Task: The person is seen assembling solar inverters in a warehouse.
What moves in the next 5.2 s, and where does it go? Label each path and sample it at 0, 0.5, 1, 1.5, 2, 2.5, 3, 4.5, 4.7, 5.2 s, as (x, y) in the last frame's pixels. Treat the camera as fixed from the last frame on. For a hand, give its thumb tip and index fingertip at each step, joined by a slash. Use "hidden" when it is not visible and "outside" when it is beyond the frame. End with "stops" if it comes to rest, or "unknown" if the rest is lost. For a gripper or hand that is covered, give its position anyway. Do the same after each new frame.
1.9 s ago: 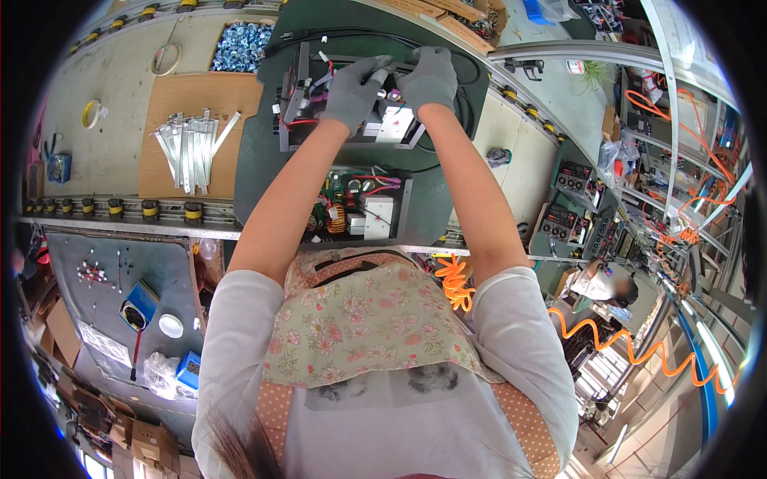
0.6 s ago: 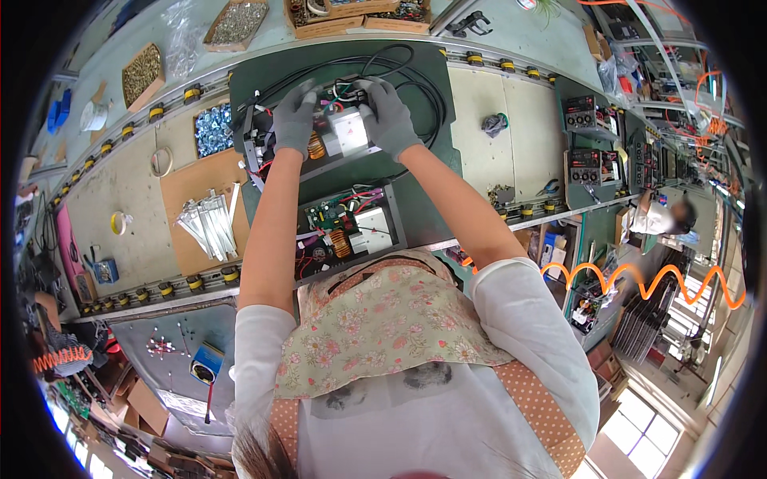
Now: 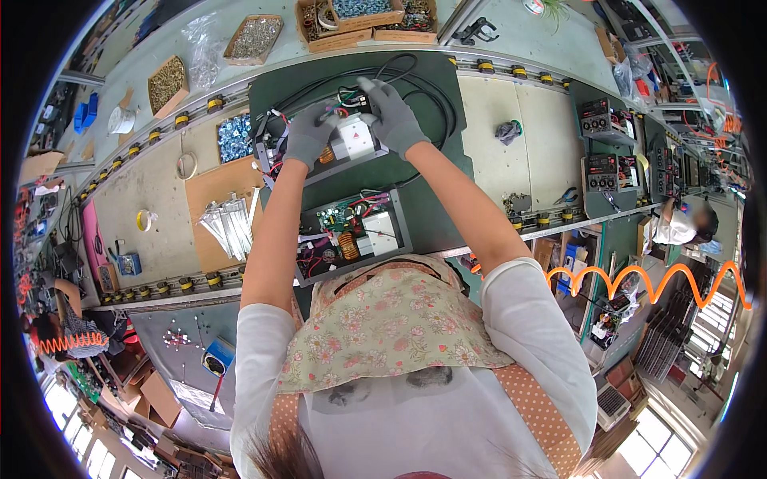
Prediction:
left hand: (340, 118)/(331, 105) (325, 132)/(308, 105) (328, 149)/(329, 127) (345, 118)/(350, 103) (346, 107)/(342, 101) (346, 120)/(348, 110) (347, 120)/(348, 113) (343, 108)/(348, 102) (346, 110)/(351, 102) (352, 110)/(354, 102)
right hand: (369, 114)/(365, 84) (352, 116)/(359, 107) (361, 111)/(359, 102) (360, 105)/(358, 95) (364, 115)/(366, 107) (368, 116)/(373, 108) stops

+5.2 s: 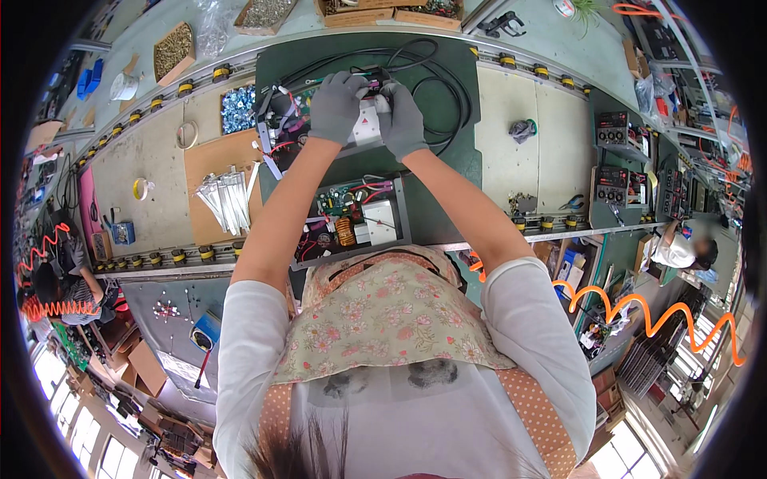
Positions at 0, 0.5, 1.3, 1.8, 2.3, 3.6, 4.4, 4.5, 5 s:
open grey inverter chassis with circuit board: (326, 119) (329, 125) (325, 114) (322, 110) (324, 108) (329, 122) (336, 124) stops
left hand: (359, 92)/(361, 84) (363, 108)/(369, 94) (370, 94)/(365, 85) (352, 82)/(356, 76) (353, 80)/(355, 74) (281, 133)/(256, 129) (304, 141)/(295, 139) (306, 142)/(297, 140) (297, 148)/(281, 136)
right hand: (376, 100)/(385, 90) (377, 92)/(386, 95) (384, 89)/(400, 72) (374, 97)/(387, 78) (376, 95)/(386, 77) (384, 127)/(396, 134) (318, 109)/(326, 98) (328, 103)/(337, 94) (313, 153)/(322, 120)

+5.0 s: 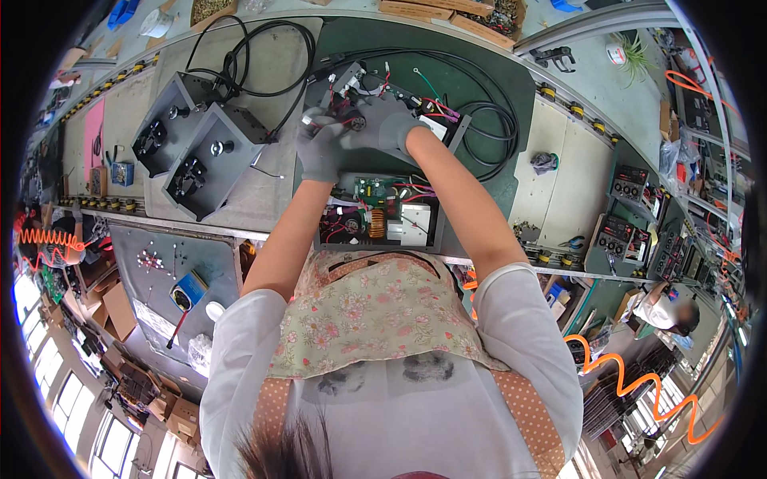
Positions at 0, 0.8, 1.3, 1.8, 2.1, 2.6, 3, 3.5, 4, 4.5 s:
left hand: (335, 127)/(321, 110) (345, 123)/(328, 105) (347, 120)/(329, 106) (346, 118)/(330, 105) (346, 118)/(330, 105) (346, 118)/(331, 106) (348, 117)/(332, 105) (345, 118)/(330, 107) (346, 119)/(338, 113) (362, 109)/(354, 106)
right hand: (349, 136)/(366, 105) (351, 128)/(365, 105) (367, 98)/(377, 89) (376, 84)/(382, 79) (377, 102)/(371, 94) (384, 82)/(392, 73) (383, 85)/(389, 79) (441, 66)/(454, 63) (368, 98)/(371, 85) (368, 73)/(362, 84)

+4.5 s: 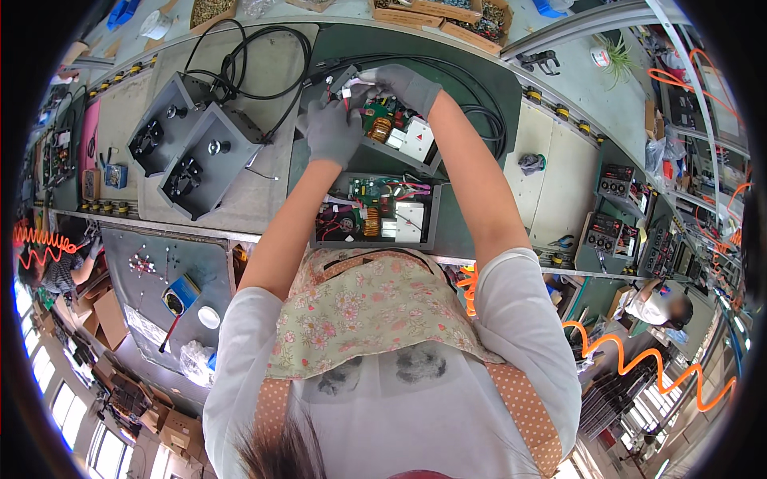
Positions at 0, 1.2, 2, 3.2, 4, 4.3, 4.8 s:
left hand: (354, 111)/(347, 107) (344, 96)/(337, 77) (331, 100)/(324, 78) (333, 101)/(328, 81) (328, 100)/(322, 81) (330, 101)/(324, 81) (332, 100)/(329, 78)
right hand: (361, 75)/(354, 86) (361, 102)/(356, 93) (356, 108)/(357, 102) (355, 107)/(363, 103) (353, 110)/(356, 104) (335, 132)/(355, 113) (348, 138)/(357, 117)

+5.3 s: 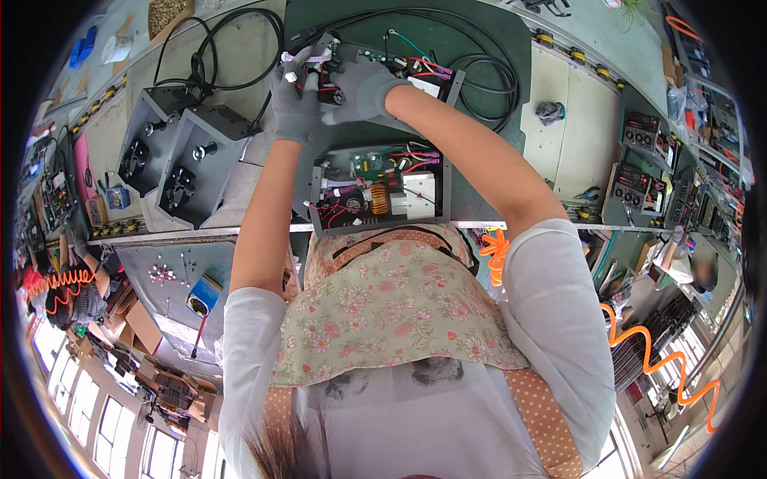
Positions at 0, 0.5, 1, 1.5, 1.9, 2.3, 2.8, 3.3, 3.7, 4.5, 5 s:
left hand: (312, 76)/(305, 52) (313, 76)/(304, 54) (309, 75)/(303, 55) (309, 76)/(302, 56) (310, 76)/(302, 56) (315, 77)/(308, 56) (327, 79)/(281, 54) (320, 84)/(285, 59) (310, 89)/(294, 69) (340, 87)/(334, 79) (334, 92)/(330, 86)
right hand: (338, 112)/(346, 83) (345, 81)/(346, 75) (339, 79)/(344, 71) (342, 77)/(341, 74) (335, 74)/(346, 64) (340, 78)/(351, 66) (337, 76)/(343, 64) (319, 104)/(324, 91) (339, 86)/(338, 77) (348, 63)/(345, 56) (361, 50)/(363, 45)

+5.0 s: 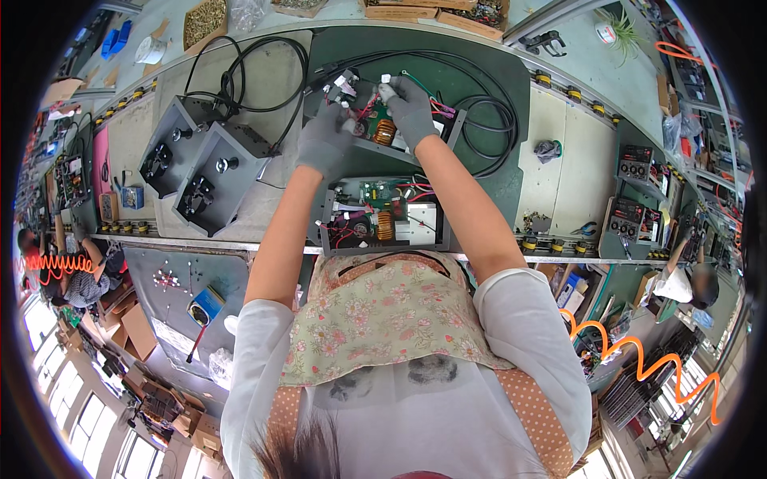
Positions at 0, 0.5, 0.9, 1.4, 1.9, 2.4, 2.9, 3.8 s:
left hand: (349, 125)/(346, 119) (336, 133)/(333, 123) (321, 129)/(314, 119) (324, 127)/(315, 117) (327, 126)/(318, 120) (324, 130)/(319, 124) (361, 119)/(356, 104) (339, 105)/(342, 91)
right hand: (375, 88)/(377, 83) (361, 114)/(365, 111) (355, 110)/(359, 109) (353, 111)/(357, 108) (346, 99)/(329, 87) (344, 99)/(327, 81) (369, 121)/(365, 104) (386, 96)/(387, 93)

